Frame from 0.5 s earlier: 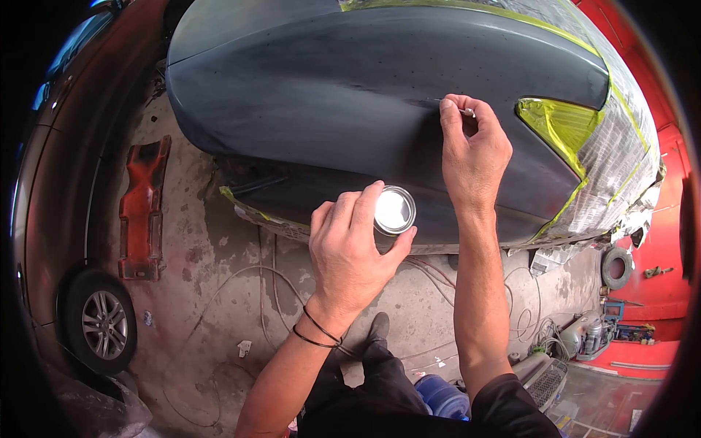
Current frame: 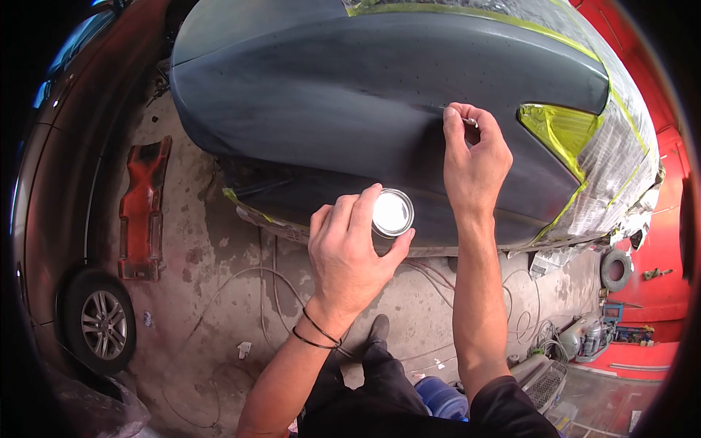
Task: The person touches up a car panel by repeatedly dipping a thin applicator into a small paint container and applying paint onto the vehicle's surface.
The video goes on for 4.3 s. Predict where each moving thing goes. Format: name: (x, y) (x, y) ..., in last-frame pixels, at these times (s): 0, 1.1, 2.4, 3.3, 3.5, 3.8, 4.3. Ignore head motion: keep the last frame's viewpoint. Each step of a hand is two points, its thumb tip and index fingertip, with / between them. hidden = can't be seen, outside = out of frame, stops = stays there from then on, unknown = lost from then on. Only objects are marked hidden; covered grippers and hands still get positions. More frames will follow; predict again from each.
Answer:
small round metal paint can: (391, 214) (384, 210) (375, 211) (372, 210) (372, 213) (385, 232) (474, 251)
thin touch-up applicator: (461, 117) (460, 127) (434, 111) (432, 108) (438, 112) (473, 191) (523, 284)
left hand: (401, 232)/(381, 188) (396, 229)/(374, 183) (388, 231)/(364, 184) (384, 230)/(360, 184) (383, 232)/(360, 187) (397, 248)/(377, 207) (482, 257)/(466, 240)
right hand: (451, 111)/(453, 112) (448, 119)/(451, 119) (420, 105)/(424, 106) (417, 104)/(422, 104) (425, 109)/(429, 107) (470, 193)/(475, 189) (512, 283)/(522, 277)

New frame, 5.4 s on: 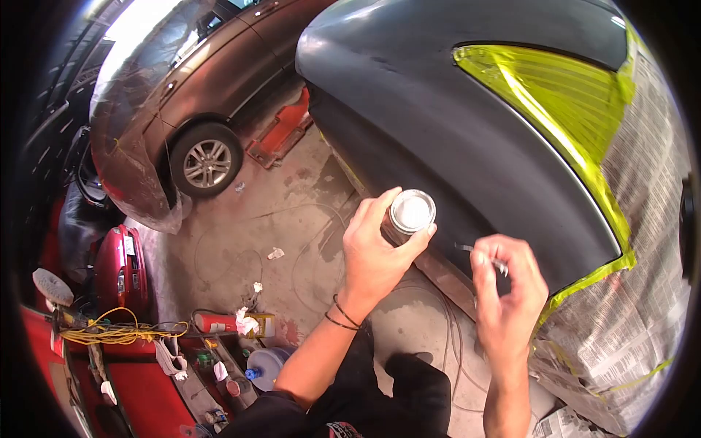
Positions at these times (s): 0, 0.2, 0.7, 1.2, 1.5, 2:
small round metal paint can: (410, 215) (399, 190) (385, 171) (379, 168) (377, 151) (360, 141)
thin touch-up applicator: (485, 257) (444, 194) (404, 152) (401, 132) (399, 128) (378, 46)
left hand: (426, 228)/(399, 188) (413, 205)/(387, 163) (399, 190)/(374, 147) (392, 183)/(369, 146) (389, 167)/(364, 131) (371, 160)/(347, 123)
right hand: (476, 258)/(483, 254) (443, 196)/(448, 189) (401, 155)/(408, 151) (398, 137)/(402, 131) (390, 132)/(388, 125) (373, 50)/(378, 45)

